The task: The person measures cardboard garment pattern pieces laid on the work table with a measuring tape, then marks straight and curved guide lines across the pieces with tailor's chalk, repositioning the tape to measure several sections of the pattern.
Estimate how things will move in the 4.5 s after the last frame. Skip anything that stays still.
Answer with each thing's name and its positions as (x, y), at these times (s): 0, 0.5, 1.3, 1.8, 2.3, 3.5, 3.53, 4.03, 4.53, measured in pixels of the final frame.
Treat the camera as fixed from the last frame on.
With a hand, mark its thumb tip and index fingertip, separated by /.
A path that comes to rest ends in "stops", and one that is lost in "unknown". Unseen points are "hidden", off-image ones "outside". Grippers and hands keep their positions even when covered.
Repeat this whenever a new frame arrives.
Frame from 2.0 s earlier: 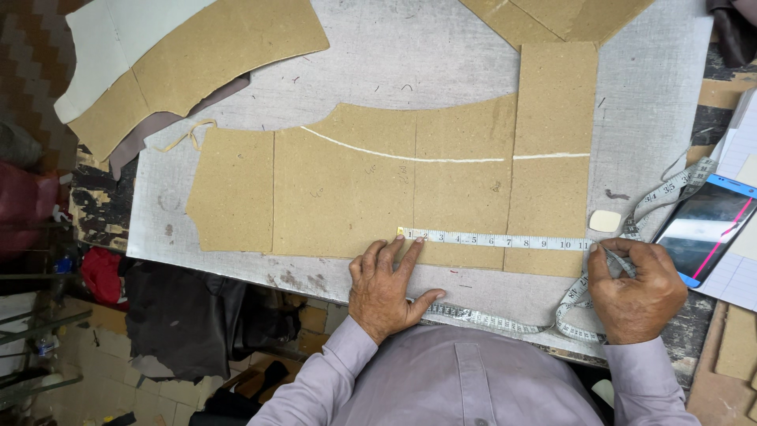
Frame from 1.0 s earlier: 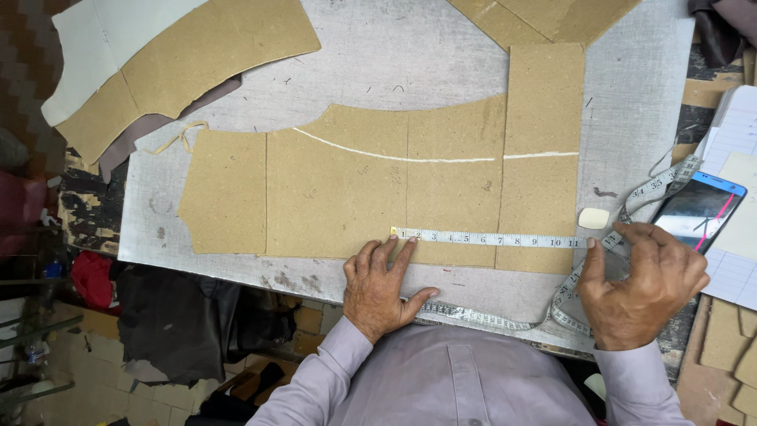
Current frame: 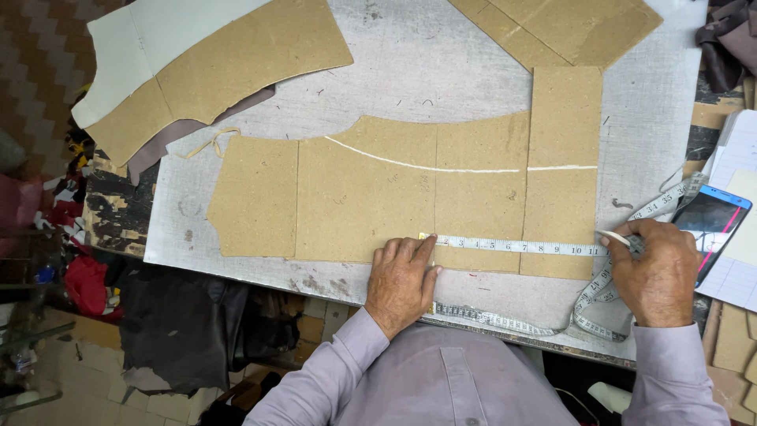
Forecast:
white measuring tape: (575, 250) (586, 253) (602, 263) stops
white tailor's chalk: (615, 237) (529, 259) (489, 276) (453, 189) (445, 176) (445, 192) (445, 193) (443, 211) (442, 232)
left hand: (438, 271)/(431, 237) (418, 252)/(431, 237) (415, 276)/(418, 280) (402, 294)/(408, 296) (409, 298)/(417, 296) stops
right hand: (607, 241)/(623, 240) (519, 258)/(533, 258) (483, 276)/(494, 271) (453, 193)/(457, 180) (447, 178)/(451, 169) (445, 196)/(452, 189) (444, 197)/(452, 190) (443, 212)/(449, 206) (440, 234)/(446, 229)

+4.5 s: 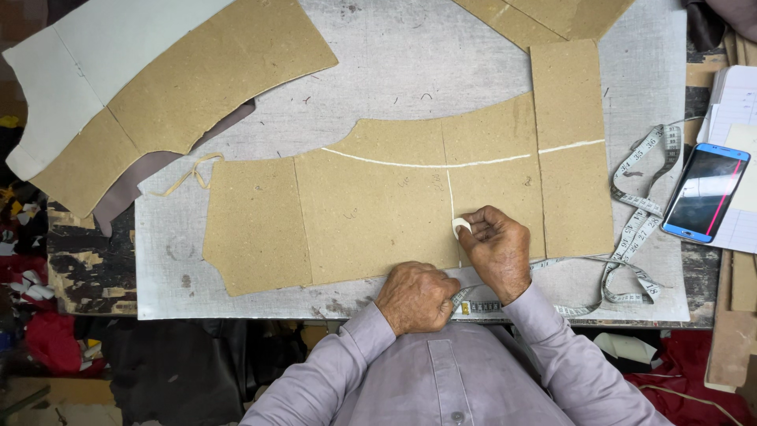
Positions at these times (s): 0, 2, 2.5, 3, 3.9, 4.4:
white measuring tape: (634, 231) hidden (576, 230) (619, 225) (628, 246) (628, 243)
white tailor's chalk: (461, 226) hidden (463, 258) (463, 258) (474, 268) (463, 227)
right hand: (459, 229)/(464, 222) outside unknown

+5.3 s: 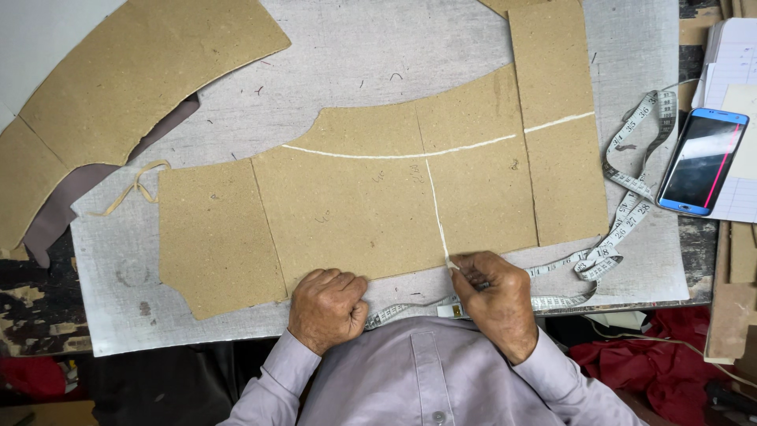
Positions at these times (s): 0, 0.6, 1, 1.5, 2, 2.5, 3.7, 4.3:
white measuring tape: (623, 222) (625, 218) (623, 214) (622, 212) (619, 209) (620, 206) (632, 241) (565, 222)
white tailor's chalk: (453, 265) (447, 234) (444, 225) (439, 199) (432, 171) (429, 156) (672, 236) (672, 236)
left hand: (355, 296)/(362, 285) (353, 298)/(361, 288) (355, 297)/(361, 289) (358, 298)/(363, 288) (361, 301)/(364, 291) (361, 303)/(363, 293) (432, 324)/(444, 322) (463, 235)/(465, 227)
right hand: (454, 273)/(456, 263) (445, 240)/(453, 229) (445, 232)/(452, 224) (438, 205)/(446, 197) (432, 178)/(443, 174) (429, 165)/(437, 157) (474, 359)/(460, 292) (552, 216)/(551, 215)

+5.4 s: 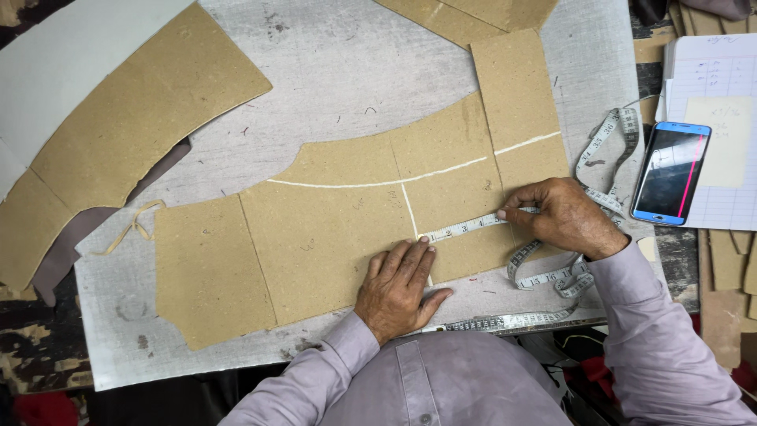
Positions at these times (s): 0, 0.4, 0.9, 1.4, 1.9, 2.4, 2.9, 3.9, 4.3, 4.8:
white measuring tape: (497, 218) (561, 203) (576, 199) (574, 199) (571, 198) (604, 193) (604, 191) (566, 202) stops
white tailor's chalk: (647, 247) (647, 247) (647, 247) (647, 247) (647, 247) (647, 247) (654, 250) (573, 190) (563, 188) (570, 193)
left hand: (448, 293)/(429, 250) (451, 294)/(429, 246) (449, 296)/(428, 247) (455, 296)/(434, 240) (579, 284)/(572, 213) (571, 279)/(557, 205) (568, 280)/(559, 204) stops
right hand: (504, 219)/(505, 216) (575, 200)/(568, 195) (590, 193)/(591, 185) (589, 193)/(587, 184) (587, 193)/(590, 183) (691, 231)/(696, 228) (648, 253)/(664, 233) (580, 191)/(573, 183) (571, 190)/(564, 182) (579, 193)/(573, 186)

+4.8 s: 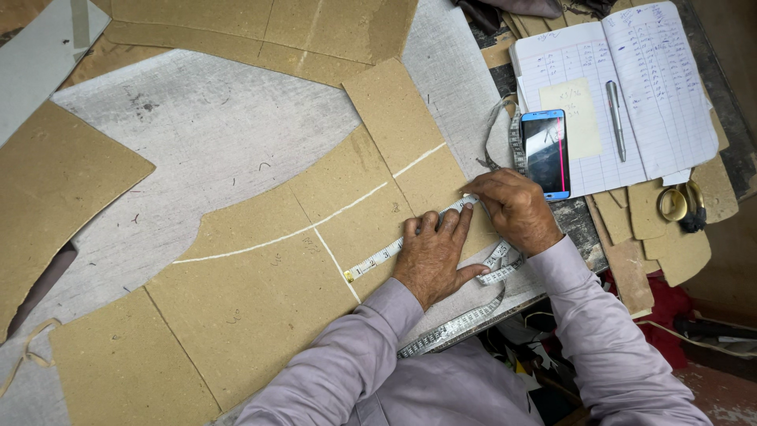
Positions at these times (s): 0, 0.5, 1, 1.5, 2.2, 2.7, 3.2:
white measuring tape: (466, 202) (464, 202) (459, 204) (454, 206) (455, 205) (452, 208) (484, 191)
white tailor's chalk: (466, 194) (464, 194) (465, 183) (461, 185) (466, 178) (459, 183) (510, 165)
right hand: (476, 191)/(469, 187) (473, 191)/(465, 187) (467, 188)/(465, 173) (463, 189)/(460, 177) (465, 183)/(465, 172) (459, 188)/(459, 174) (514, 169)/(515, 151)

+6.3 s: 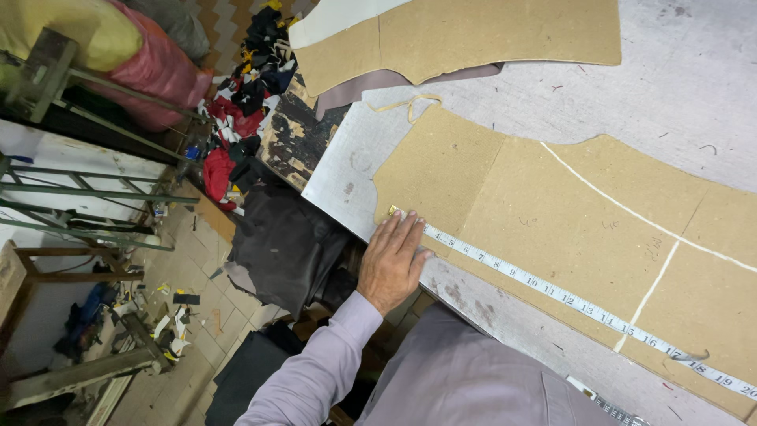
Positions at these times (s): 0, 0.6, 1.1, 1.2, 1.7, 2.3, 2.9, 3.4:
white measuring tape: (591, 310) (604, 318) (594, 309) (592, 308) (692, 368) (736, 403) outside outside
left hand: (428, 252)/(419, 222) (415, 246)/(411, 224) (417, 244)/(411, 227) (417, 244)/(410, 226) (409, 250)/(402, 235) (412, 250)/(389, 227) (414, 252)/(407, 225) (411, 254)/(413, 223)

